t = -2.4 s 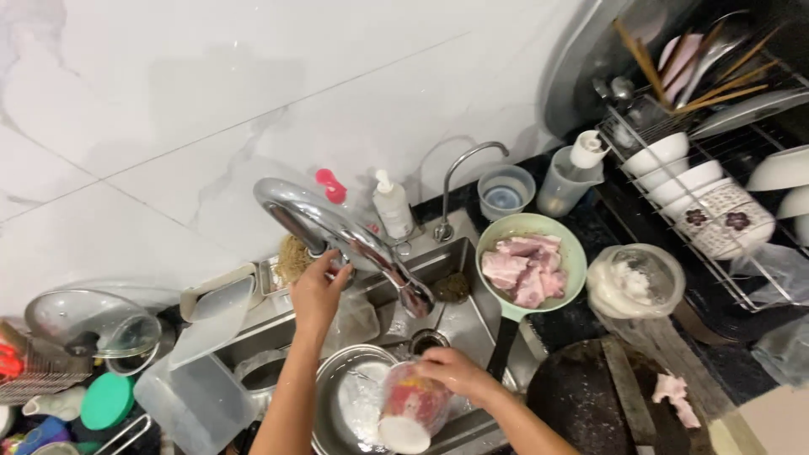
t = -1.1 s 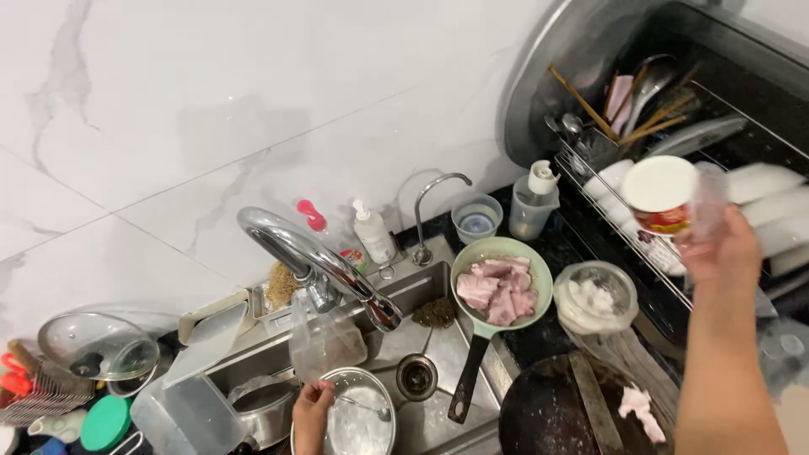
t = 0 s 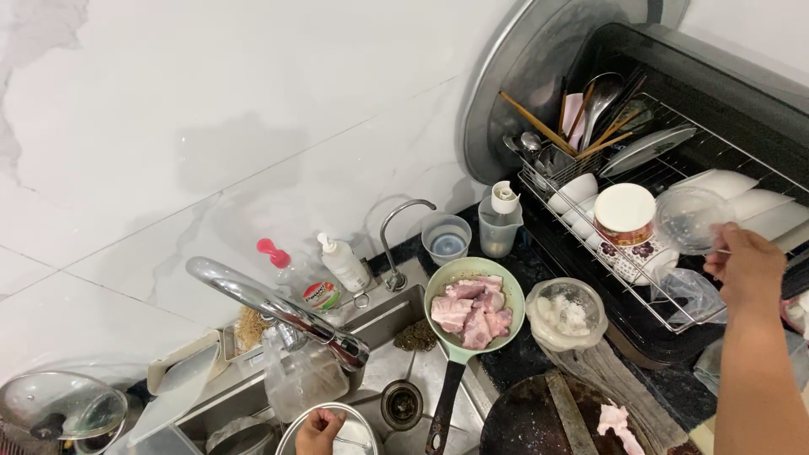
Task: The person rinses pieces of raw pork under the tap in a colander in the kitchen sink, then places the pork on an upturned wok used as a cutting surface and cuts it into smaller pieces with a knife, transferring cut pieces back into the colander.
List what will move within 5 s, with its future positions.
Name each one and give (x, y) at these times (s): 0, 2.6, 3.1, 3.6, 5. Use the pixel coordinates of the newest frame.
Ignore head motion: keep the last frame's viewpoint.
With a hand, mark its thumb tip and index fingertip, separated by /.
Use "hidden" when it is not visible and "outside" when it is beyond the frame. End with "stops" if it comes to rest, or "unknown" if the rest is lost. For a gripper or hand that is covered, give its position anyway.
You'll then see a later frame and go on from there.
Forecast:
clear round plastic lid: (693, 219) hidden (751, 332) stops
pale green frying pan with black handle: (474, 307) hidden (479, 298) (495, 298) (432, 343)
left hand: (343, 414)/(333, 419) (431, 397)/(422, 382) (474, 419)/(456, 363) (448, 379)/(431, 346) (444, 332)/(404, 310)

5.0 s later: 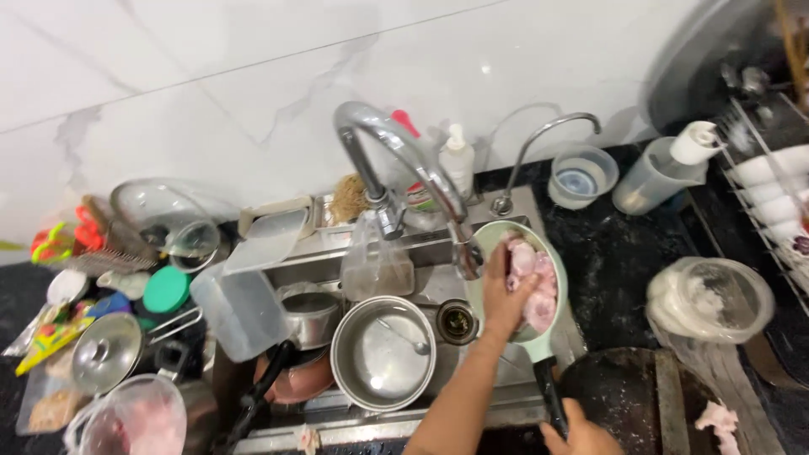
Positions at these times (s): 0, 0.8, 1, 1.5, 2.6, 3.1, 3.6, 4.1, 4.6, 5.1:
pale green frying pan with black handle: (518, 284) (511, 280) (496, 283) (489, 291) (598, 245) (609, 244) stops
large kitchen knife: (671, 404) (671, 404) (671, 404) (671, 404) (671, 404) (671, 404) (698, 443) outside outside outside
large lean chunk of raw pork: hidden hidden hidden hidden (616, 262) (627, 261) (619, 258) (678, 354) (654, 421) (641, 426)
left hand: (541, 278)/(501, 240) (483, 265)/(477, 255) (474, 270)/(473, 261) (484, 273)/(476, 263) (597, 277)/(579, 256) (606, 279)/(604, 265) (613, 265)/(615, 243) (656, 340)/(653, 312) (633, 425)/(620, 378) (620, 404)/(608, 384)
right hand: (548, 425)/(558, 407) (608, 402)/(607, 371) (595, 394)/(595, 370) (577, 406)/(583, 383) (538, 334)/(544, 321) unknown

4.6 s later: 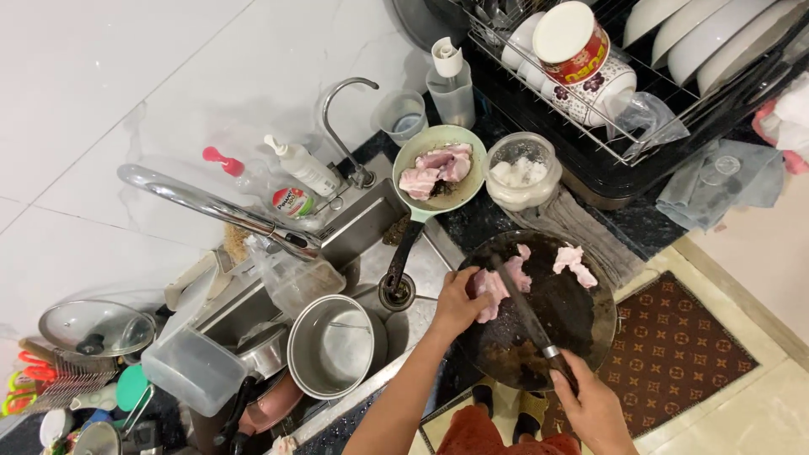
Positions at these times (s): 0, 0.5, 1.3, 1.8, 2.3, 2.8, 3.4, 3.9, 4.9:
large kitchen knife: (525, 310) (501, 316) (523, 315) (540, 314) (565, 339) (531, 351) (518, 335) (507, 317) (498, 307)
large lean chunk of raw pork: (496, 286) (486, 294) (477, 300) (490, 307) (490, 307) (490, 307) (513, 294) (525, 274) (525, 274)
small fatty piece of raw pork: hidden hidden (518, 262) (518, 262) (525, 265) (522, 263) (523, 262) (489, 295) (489, 296)
left hand: (492, 297)/(477, 267) (476, 287)/(468, 277) (470, 313)/(473, 293) (497, 283)/(488, 259) (517, 261)/(519, 257) (509, 258)/(511, 251) (515, 257)/(510, 253) (487, 288)/(481, 286) (491, 285)/(492, 283)
right hand: (560, 372)/(570, 350) (542, 390)/(539, 346) (579, 398)/(578, 356) (586, 408)/(597, 370) (600, 436)/(609, 399) (583, 445)/(589, 408) (553, 426)/(561, 387) (557, 402)/(567, 367) (544, 392)/(554, 356)

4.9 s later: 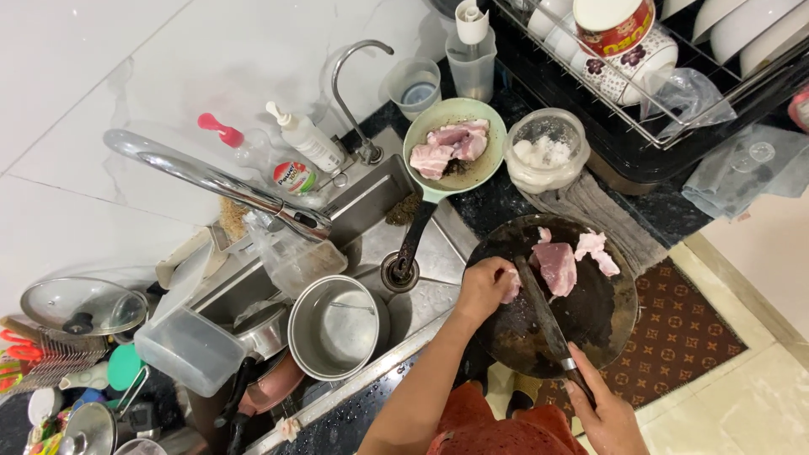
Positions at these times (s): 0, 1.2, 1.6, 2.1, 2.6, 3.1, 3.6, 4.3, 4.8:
large kitchen knife: (544, 312) (544, 315) (538, 294) (569, 332) (569, 332) (546, 343) (556, 349) (558, 355) (599, 353)
small fatty piece of raw pork: (509, 286) (528, 283) (534, 282) (529, 291) (541, 291) (533, 292) (537, 300) (554, 299) (550, 304)
left hand: (512, 275)/(513, 272) (515, 276)/(513, 277) (525, 293)/(522, 291) (502, 292)/(499, 288) (539, 290)/(532, 279) (521, 302)/(516, 298) (514, 300)/(505, 296) (569, 243)/(570, 224) (536, 308)/(539, 295)
right hand: (566, 385)/(576, 348) (572, 393)/(577, 348) (555, 370)/(564, 325) (595, 414)/(600, 373) (589, 414)/(598, 378) (565, 415)/(567, 379) (582, 429)/(575, 397) (591, 448)/(598, 415) (622, 442)/(636, 406)

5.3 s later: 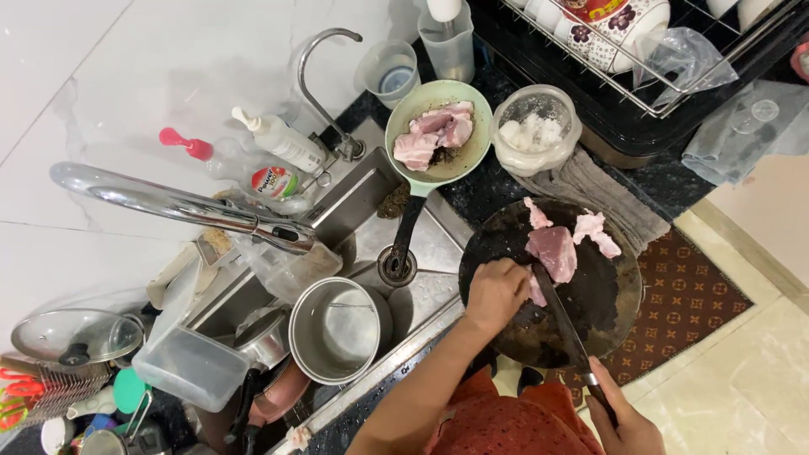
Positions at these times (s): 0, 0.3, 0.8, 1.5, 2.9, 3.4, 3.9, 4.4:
large kitchen knife: (562, 320) (561, 319) (555, 320) (582, 314) (501, 279) (517, 288) (517, 288) (558, 313)
small fatty piece of raw pork: (535, 289) (533, 286) (529, 282) (536, 299) (508, 282) (517, 294) (513, 296) (491, 297)
left hand: (526, 284)/(526, 273) (529, 295)/(526, 275) (518, 287)/(521, 271) (523, 299)/(523, 287) (498, 293)/(494, 287) (501, 298)/(497, 286) (498, 321)/(496, 312) (489, 294)/(483, 291)
right hand: (587, 398)/(595, 361) (586, 402)/(594, 362) (581, 404)/(588, 366) (597, 400)/(609, 363) (548, 360)/(530, 323) (559, 369)/(554, 325) (551, 355)/(547, 315) (595, 380)/(592, 335)

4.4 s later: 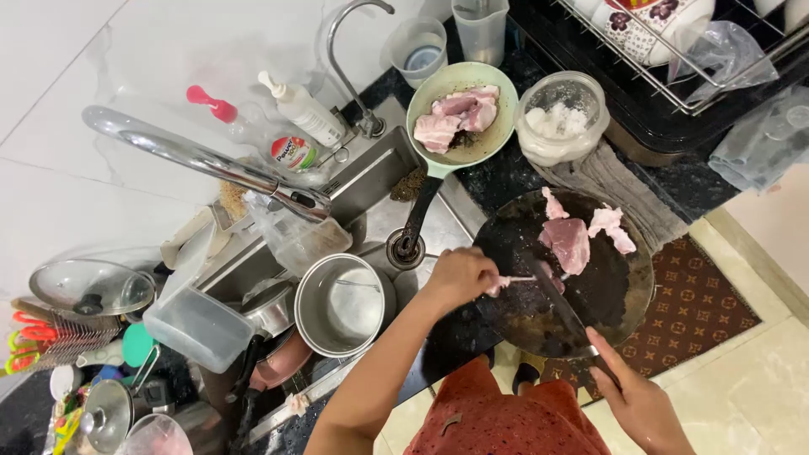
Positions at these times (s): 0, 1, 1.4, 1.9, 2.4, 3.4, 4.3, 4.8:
large kitchen knife: (564, 307) (514, 307) (515, 317) (529, 331) (568, 315) (541, 331) (542, 333) (573, 326)
small fatty piece of raw pork: (498, 284) (493, 276) (491, 279) (484, 270) (485, 273) (501, 288) (499, 294) (525, 299)
left hand: (497, 281)/(491, 277) (484, 276)/(482, 272) (484, 276)/(481, 274) (484, 267)/(469, 260) (467, 276)/(470, 257) (500, 289)/(499, 278) (492, 302)/(488, 296) (498, 287)/(493, 262)
right hand: (593, 376)/(596, 332) (536, 385)/(541, 340) (537, 394)/(543, 349) (562, 408)/(566, 367) (591, 401)/(598, 360) (579, 417)/(578, 370) (577, 414)/(574, 367) (599, 408)/(601, 365)

